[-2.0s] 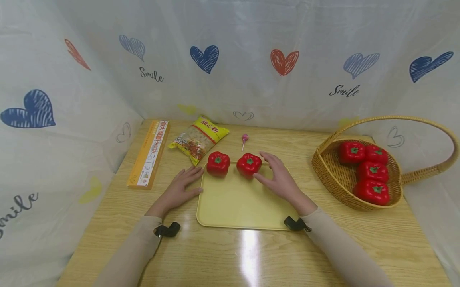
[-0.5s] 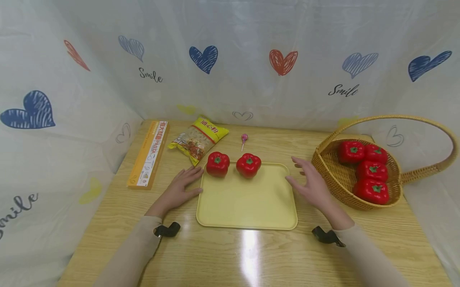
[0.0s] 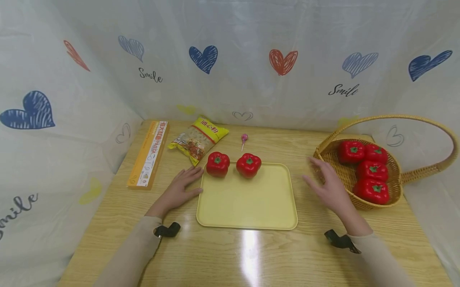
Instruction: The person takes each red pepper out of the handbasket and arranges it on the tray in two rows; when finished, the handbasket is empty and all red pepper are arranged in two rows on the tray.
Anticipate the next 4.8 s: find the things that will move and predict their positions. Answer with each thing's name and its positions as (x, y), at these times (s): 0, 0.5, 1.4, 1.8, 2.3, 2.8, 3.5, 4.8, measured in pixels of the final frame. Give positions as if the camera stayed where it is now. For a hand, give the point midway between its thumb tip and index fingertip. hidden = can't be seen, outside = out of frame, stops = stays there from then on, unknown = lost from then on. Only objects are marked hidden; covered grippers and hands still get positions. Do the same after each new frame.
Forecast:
red bell pepper: (372, 191) (372, 191) (372, 191) (372, 191) (372, 191) (371, 189) (358, 183) (356, 181)
right hand: (306, 168) (324, 167) (356, 171) (368, 175) (371, 182) (371, 186) (355, 178) (353, 177)

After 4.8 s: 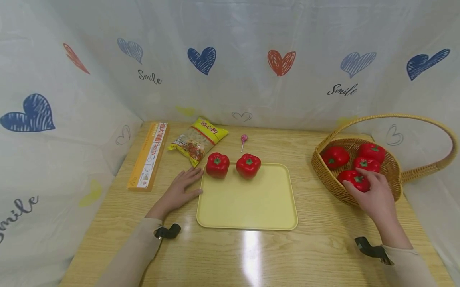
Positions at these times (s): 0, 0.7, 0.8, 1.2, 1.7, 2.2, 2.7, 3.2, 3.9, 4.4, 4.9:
red bell pepper: (354, 180) (355, 179) (355, 179) (357, 177) (357, 174) (355, 174) (345, 176) (331, 177) (314, 178) (303, 177) (294, 176)
right hand: (353, 176) (356, 174) (356, 173) (357, 171) (358, 168) (353, 168) (341, 170) (327, 173) (310, 175) (298, 174) (290, 172)

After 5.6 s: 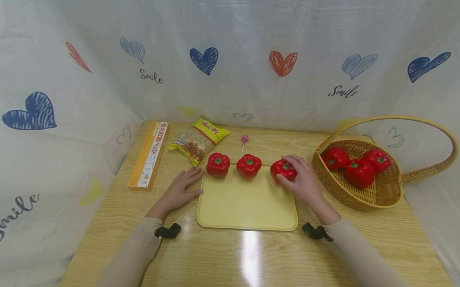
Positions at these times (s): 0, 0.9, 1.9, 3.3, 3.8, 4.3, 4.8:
right hand: (279, 168) (274, 165) (275, 164) (293, 165) (311, 164) (332, 160) (346, 159)

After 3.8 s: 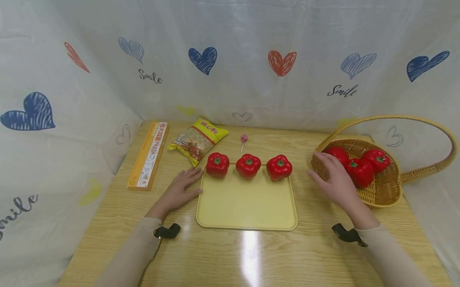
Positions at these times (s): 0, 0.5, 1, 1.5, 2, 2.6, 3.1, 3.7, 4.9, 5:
right hand: (311, 163) (332, 160) (346, 159) (352, 161) (354, 165) (359, 169) (363, 171) stops

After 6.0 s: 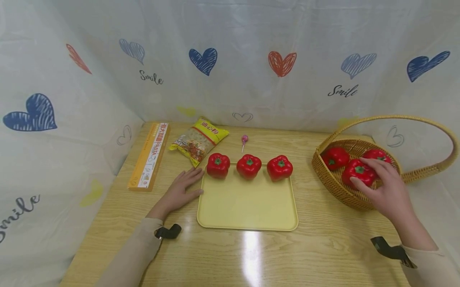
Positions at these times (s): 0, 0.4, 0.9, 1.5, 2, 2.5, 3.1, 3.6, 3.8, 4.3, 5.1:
red bell pepper: (359, 174) (350, 177) (336, 182) (320, 185) (305, 190) (288, 192) (268, 194) (249, 195) (242, 195) (229, 193) (219, 190)
right hand: (358, 170) (348, 174) (333, 181) (316, 186) (301, 190) (284, 193) (261, 195) (242, 196) (235, 196) (222, 193) (212, 190)

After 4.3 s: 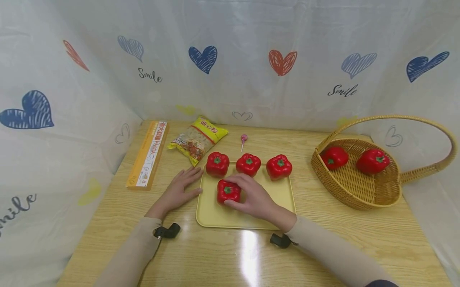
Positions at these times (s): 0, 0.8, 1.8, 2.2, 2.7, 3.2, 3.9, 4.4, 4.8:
red bell pepper: (229, 192) (219, 190) stops
right hand: (221, 193) (211, 190) (209, 190) (211, 189) (218, 189) (229, 187) (245, 186) (260, 183) (272, 178)

